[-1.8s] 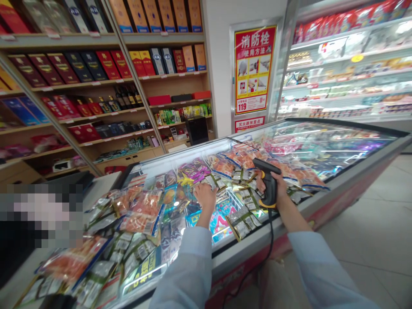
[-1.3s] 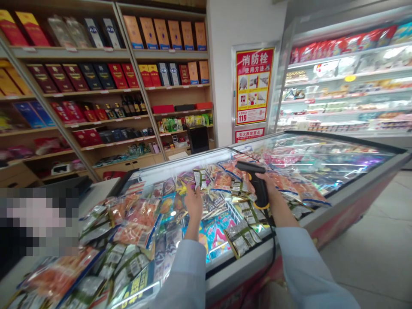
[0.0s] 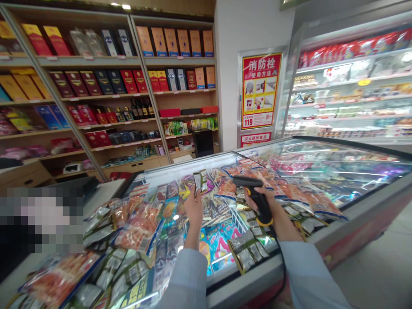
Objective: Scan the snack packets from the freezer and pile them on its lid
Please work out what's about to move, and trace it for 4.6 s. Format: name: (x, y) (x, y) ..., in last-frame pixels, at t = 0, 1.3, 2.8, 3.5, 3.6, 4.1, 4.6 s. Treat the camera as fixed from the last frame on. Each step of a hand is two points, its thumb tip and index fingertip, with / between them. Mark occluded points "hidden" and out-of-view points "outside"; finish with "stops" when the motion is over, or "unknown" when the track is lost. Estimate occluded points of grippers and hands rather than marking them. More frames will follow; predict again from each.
black and yellow barcode scanner: (256, 196) (155, 234) (209, 196) (273, 195) (279, 195) (278, 197) (278, 202)
green snack packet with white labels: (200, 181) (57, 254) hidden hidden hidden hidden hidden
left hand: (198, 191)/(196, 186) (59, 261)/(44, 262) (112, 206)/(95, 196) (213, 192)/(208, 183) (217, 192)/(210, 184) (224, 196)/(217, 192) (220, 192)/(211, 180)
right hand: (255, 189)/(246, 194) (152, 220)/(146, 233) (209, 185)/(200, 191) unknown

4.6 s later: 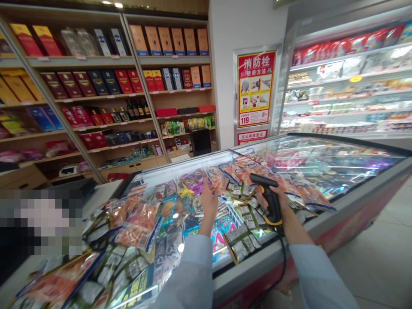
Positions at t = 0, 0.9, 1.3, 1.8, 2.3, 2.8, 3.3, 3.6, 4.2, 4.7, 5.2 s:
black and yellow barcode scanner: (270, 197) (271, 197) (279, 192) (173, 200) (138, 224) (138, 226) (146, 218) (200, 193) (264, 190) (264, 195) (263, 197)
clear packet of orange snacks: (216, 180) (220, 179) (197, 168) (32, 217) (52, 256) (54, 256) (57, 256) (57, 256) (57, 256) hidden hidden
left hand: (216, 189)/(207, 178) (219, 187)/(215, 177) (195, 182)/(179, 170) (27, 239)/outside (39, 273)/(5, 275) (36, 275)/outside (23, 278)/outside (89, 225)/(26, 222) (213, 186)/(189, 173) (224, 192)/(206, 179) (216, 188)/(205, 173)
right hand: (270, 187)/(260, 190) (270, 188)/(263, 194) (279, 181)/(269, 188) (179, 192)/(171, 199) (136, 214)/(131, 227) (137, 215)/(131, 227) (149, 206)/(140, 216) (202, 182)/(193, 188) (266, 182)/(257, 184) (266, 187)/(257, 189) (265, 189)/(256, 192)

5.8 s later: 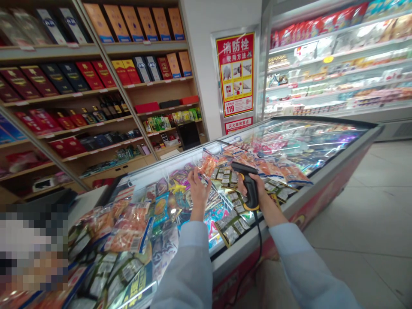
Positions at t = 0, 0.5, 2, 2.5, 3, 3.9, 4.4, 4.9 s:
black and yellow barcode scanner: (249, 184) (251, 183) (135, 237) (137, 240) (138, 240) (185, 203) (266, 186) (265, 188)
clear packet of orange snacks: (207, 166) (204, 165) (22, 283) (23, 284) (35, 270) (33, 274) (33, 274) hidden
left hand: (207, 179)/(196, 168) (205, 177)/(193, 166) (51, 286)/outside (67, 274)/(58, 263) (77, 269)/(74, 253) (75, 254)/(21, 245) (186, 203)/(168, 187) (215, 189)/(212, 178)
right hand: (250, 174)/(243, 182) (251, 174)/(243, 180) (131, 223)/(128, 240) (135, 225)/(126, 241) (134, 224)/(126, 242) (186, 190)/(177, 199) (268, 176)/(258, 182) (266, 180)/(259, 185)

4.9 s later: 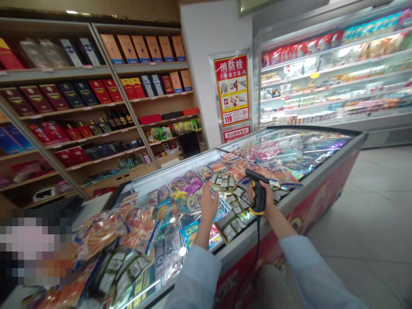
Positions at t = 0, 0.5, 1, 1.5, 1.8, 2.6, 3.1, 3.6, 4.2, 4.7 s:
black and yellow barcode scanner: (259, 190) (259, 191) (258, 191) (257, 192) (256, 190) (234, 194) (234, 194) (234, 194) (230, 191) (219, 186)
green snack packet with white labels: (234, 203) (234, 203) (233, 201) (219, 193) (211, 190) (191, 184) (192, 181) (186, 180) (184, 180) (178, 182)
left hand: (215, 192)/(211, 181) (232, 202)/(222, 192) (241, 211)/(229, 191) (223, 202)/(219, 186) (213, 197)/(212, 183) (197, 190)/(188, 177) (195, 190)/(190, 175) (190, 189)/(184, 175) (189, 189)/(180, 175) (184, 190)/(175, 178)
right hand: (260, 182)/(254, 187) (258, 183)/(254, 187) (259, 183)/(253, 188) (257, 185)/(251, 188) (257, 183)/(252, 188) (231, 188)/(228, 195) unknown

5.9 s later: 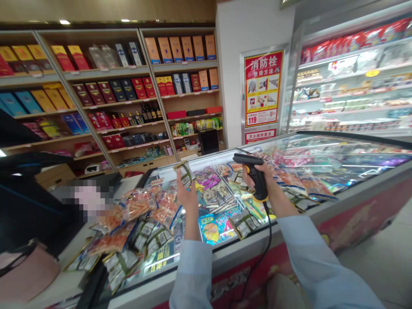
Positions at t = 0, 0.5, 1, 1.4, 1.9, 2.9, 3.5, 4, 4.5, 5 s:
black and yellow barcode scanner: (255, 173) (198, 187) (181, 206) (169, 220) (169, 218) (268, 181) (268, 189) (269, 194) stops
green snack packet with white labels: (185, 174) (120, 214) (125, 239) (124, 243) (125, 241) hidden hidden hidden hidden hidden
green snack packet with white labels: (245, 223) (245, 223) (245, 223) (245, 223) (245, 223) (245, 223) (246, 224) (221, 186) (215, 183) (216, 184)
left hand: (191, 183)/(178, 170) (136, 217)/(113, 206) (134, 236)/(122, 234) (133, 237)/(119, 238) (132, 237)/(119, 238) unknown
right hand: (255, 167)/(245, 171) (197, 179)/(190, 185) unknown

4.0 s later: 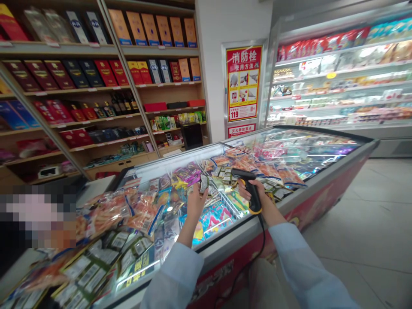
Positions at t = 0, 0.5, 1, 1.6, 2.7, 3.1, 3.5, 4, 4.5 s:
black and yellow barcode scanner: (250, 187) (251, 191) (251, 189) (236, 178) (141, 233) (142, 230) (142, 231) (178, 201) (257, 181)
green snack packet with white labels: (203, 183) (197, 180) (198, 181) (159, 179) (68, 274) (77, 283) (78, 291) stops
left hand: (208, 190)/(204, 188) (201, 187)/(195, 185) (201, 187)/(196, 187) (162, 191)/(151, 191) (73, 272)/(34, 281) (69, 279)/(57, 279) (63, 288)/(54, 289) (102, 240)/(94, 235) (197, 194)/(195, 188)
right hand: (249, 181)/(243, 184) (249, 185)/(243, 187) (250, 183)/(244, 186) (237, 173)/(231, 176) (136, 222)/(129, 234) (138, 219)/(131, 231) (137, 218)/(130, 231) (173, 194)/(170, 200) (255, 175)/(250, 178)

